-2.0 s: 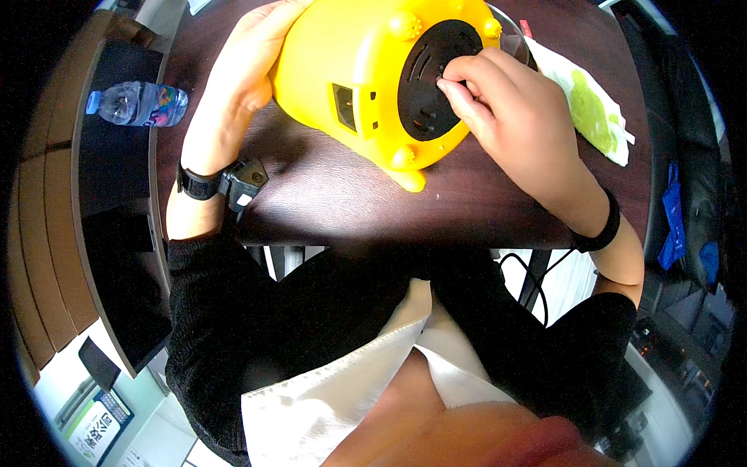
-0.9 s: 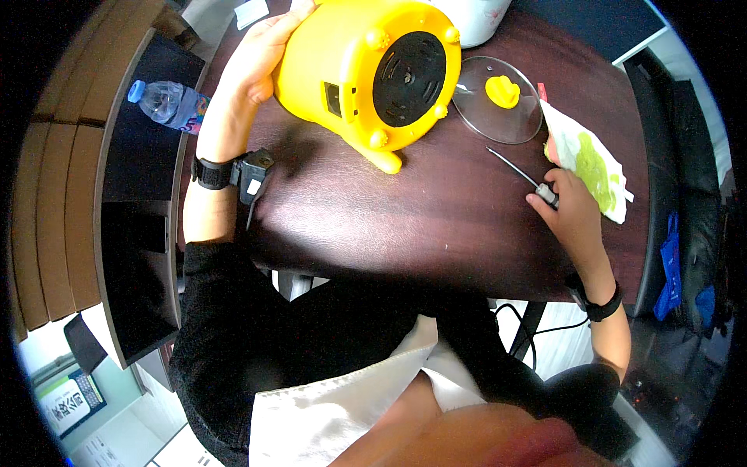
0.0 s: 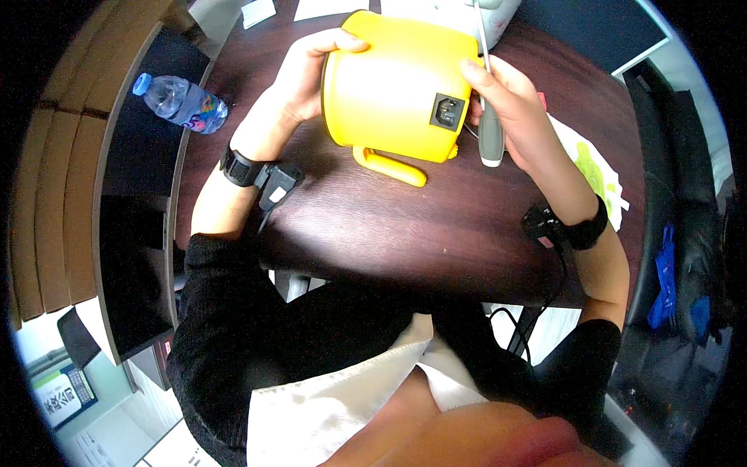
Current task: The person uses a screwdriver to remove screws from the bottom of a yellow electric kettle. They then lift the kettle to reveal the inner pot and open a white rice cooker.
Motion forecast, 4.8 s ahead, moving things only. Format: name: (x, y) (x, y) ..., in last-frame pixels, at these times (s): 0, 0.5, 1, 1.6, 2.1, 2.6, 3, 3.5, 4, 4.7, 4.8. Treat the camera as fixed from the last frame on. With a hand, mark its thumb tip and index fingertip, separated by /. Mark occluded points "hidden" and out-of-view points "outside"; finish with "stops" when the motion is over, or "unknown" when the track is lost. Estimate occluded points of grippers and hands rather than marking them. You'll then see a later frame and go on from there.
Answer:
yellow electric kettle: (399, 88) (390, 88) (376, 91) (377, 85) (377, 88) (381, 88) (379, 84) (372, 82) (368, 81) (365, 78) (365, 74)
gray-handled screwdriver: (489, 103) (497, 122) (530, 172) (509, 156) (508, 152) (509, 150) (492, 168) (495, 164) (490, 154) (482, 147) (473, 150)
left hand: (353, 40)/(385, 44) (347, 50)/(378, 53) (297, 26)/(327, 29) (320, 13)/(354, 6) (333, 7)/(358, 7) (323, 12)/(359, 7) (325, 19)/(359, 8) (316, 12)/(348, 6) (308, 11)/(338, 6) (303, 12)/(336, 4) (302, 9)/(337, 2)
right hand: (460, 63)/(458, 82) (455, 74)/(459, 92) (528, 187)/(517, 153) (509, 173)/(509, 143) (505, 166)/(508, 138) (507, 164)/(509, 136) (495, 168)/(469, 168) (491, 178)/(494, 153) (487, 168)/(490, 139) (481, 156)/(473, 140) (475, 148)/(450, 149)

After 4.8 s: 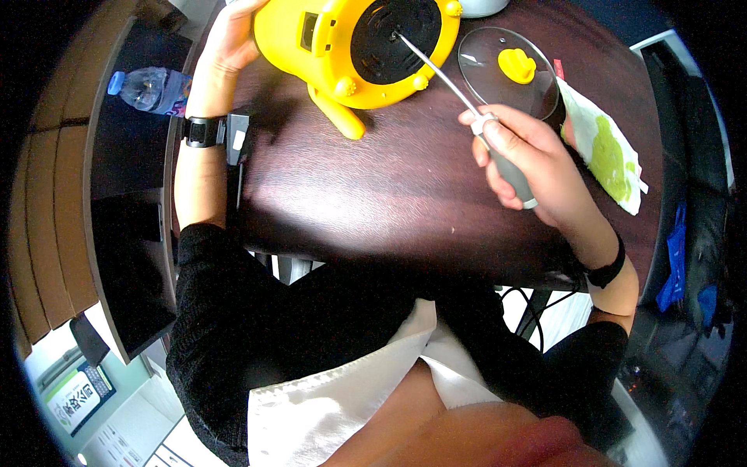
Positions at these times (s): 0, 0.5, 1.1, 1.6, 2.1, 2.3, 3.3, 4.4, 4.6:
yellow electric kettle: (355, 41) (353, 35) (353, 38) (352, 38) (364, 52) (331, 49) (336, 75) (359, 68) (359, 68)
gray-handled screwdriver: (483, 124) (497, 121) (496, 119) (520, 122) (566, 143) (569, 184) (559, 175) stops
small metal screw: hidden hidden hidden hidden hidden hidden (534, 114) (591, 167) (603, 180)
small brass washer: hidden (392, 31) (392, 37) (422, 40) (524, 128) (524, 128) (524, 128) (524, 128) hidden
left hand: outside outside outside outside (262, 13)/(297, 3) (250, 32)/(281, 22) (263, 39)/(290, 35) (460, 115)/(448, 76) (540, 139)/(538, 131)
right hand: (487, 121)/(457, 121) (495, 124)/(472, 127) (489, 132)/(489, 104) (512, 134)/(517, 107) (558, 152)/(562, 132) (567, 196)/(571, 177) (543, 119)/(554, 117) (591, 175)/(592, 178) (601, 188)/(597, 194)

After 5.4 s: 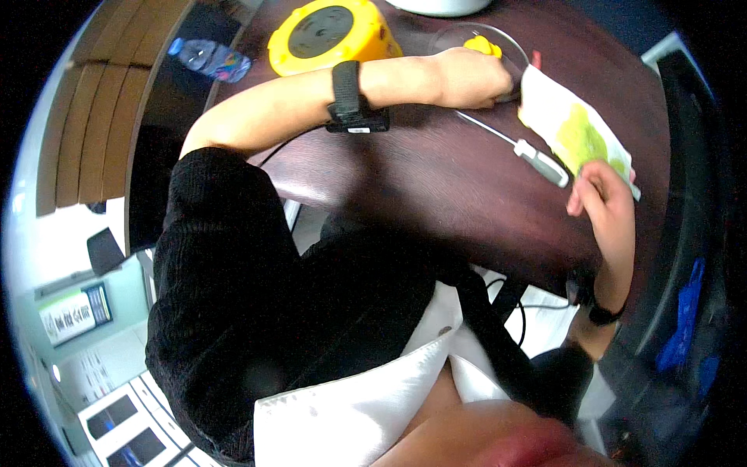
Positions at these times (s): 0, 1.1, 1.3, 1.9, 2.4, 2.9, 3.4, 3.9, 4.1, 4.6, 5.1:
yellow electric kettle: (333, 41) (333, 41) (333, 41) (346, 48) (338, 46) (335, 44) (365, 50) (373, 47) (382, 49) (393, 47) (387, 55)
small brass washer: hidden hidden (350, 35) (390, 36) stops
left hand: (489, 101)/(487, 92) (323, 32)/(327, 25) (316, 37)/(321, 28) (300, 43)/(319, 39) (298, 48)/(320, 36) (292, 52)/(321, 43) (290, 68)/(313, 64) (316, 47)/(338, 55) (323, 38)/(349, 52) (334, 11)/(364, 21) (318, 24)/(356, 25)
right hand: (576, 179)/(577, 185) (539, 128)/(540, 130) (518, 110)/(518, 109) (359, 22)/(363, 23) (348, 25)/(355, 27) (353, 21)/(358, 19) (382, 24)/(435, 42) (397, 25)/(427, 47) (410, 29)/(435, 50) (451, 50)/(457, 67) (455, 74)/(471, 91)

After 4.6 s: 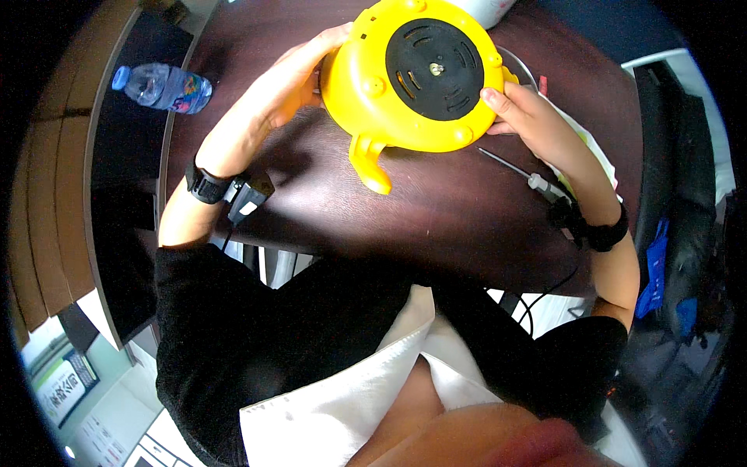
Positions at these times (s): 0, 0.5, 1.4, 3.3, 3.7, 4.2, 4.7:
yellow electric kettle: (411, 77) (410, 91) (387, 83) stops
small metal screw: (438, 69) (438, 69) (446, 104) (452, 99) stops
left hand: (341, 28)/(364, 39) (327, 48)/(375, 50) (301, 68)/(350, 49) (312, 56)/(360, 43) stops
right hand: (486, 90)/(475, 99) (484, 114)/(489, 125) (460, 111)/(469, 100) (463, 108)/(477, 101) (464, 107)/(473, 98) (465, 108)/(472, 99) (461, 103)/(470, 98)

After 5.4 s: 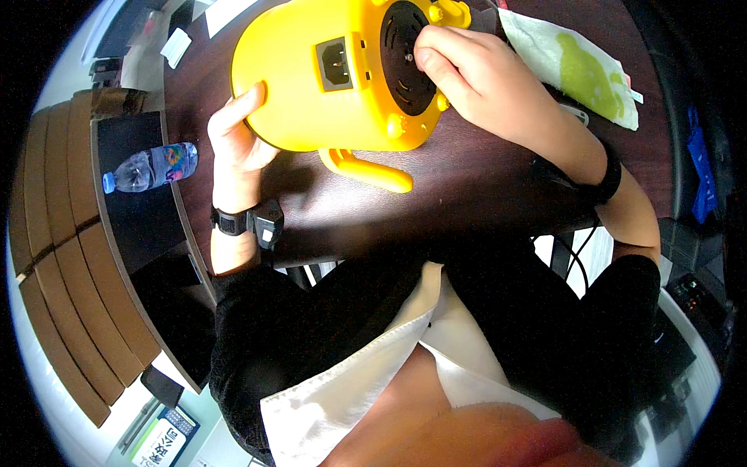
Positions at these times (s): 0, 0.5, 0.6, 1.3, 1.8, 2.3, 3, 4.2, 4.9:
right hand: (413, 61)/(423, 57) (409, 64)/(414, 61) (412, 61)/(416, 58) (398, 107)/(434, 71) (400, 89)/(416, 68) (403, 65)/(416, 53) (404, 64)/(412, 49) (415, 70)/(417, 52) (420, 67)/(428, 56)

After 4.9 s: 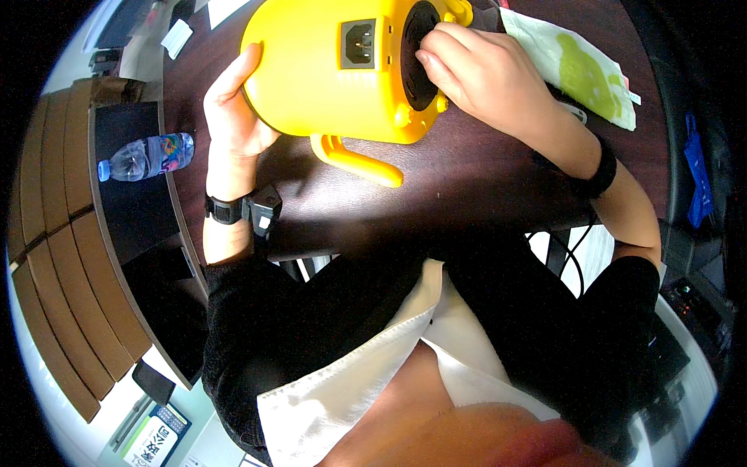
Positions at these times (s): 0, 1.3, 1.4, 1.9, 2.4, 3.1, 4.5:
yellow electric kettle: (344, 65) (304, 48) (301, 48) (298, 40) (303, 50) (310, 50) (314, 54)
gray-handled screwdriver: (567, 110) (509, 80) (488, 74) (455, 57) (441, 75) (441, 99) (446, 91)
left hand: (236, 51)/(288, 27) (208, 23)/(237, 17) (207, 21)/(237, 13) (188, 25)/(205, 14) (203, 15)/(225, 0) (209, 13)/(236, 7) (213, 12)/(239, 2)
right hand: (424, 61)/(432, 51) (526, 99)/(525, 76) (505, 93)/(504, 69) (466, 72)/(472, 47) (454, 88)/(459, 64) (445, 113)/(457, 102) (446, 103)/(462, 89)

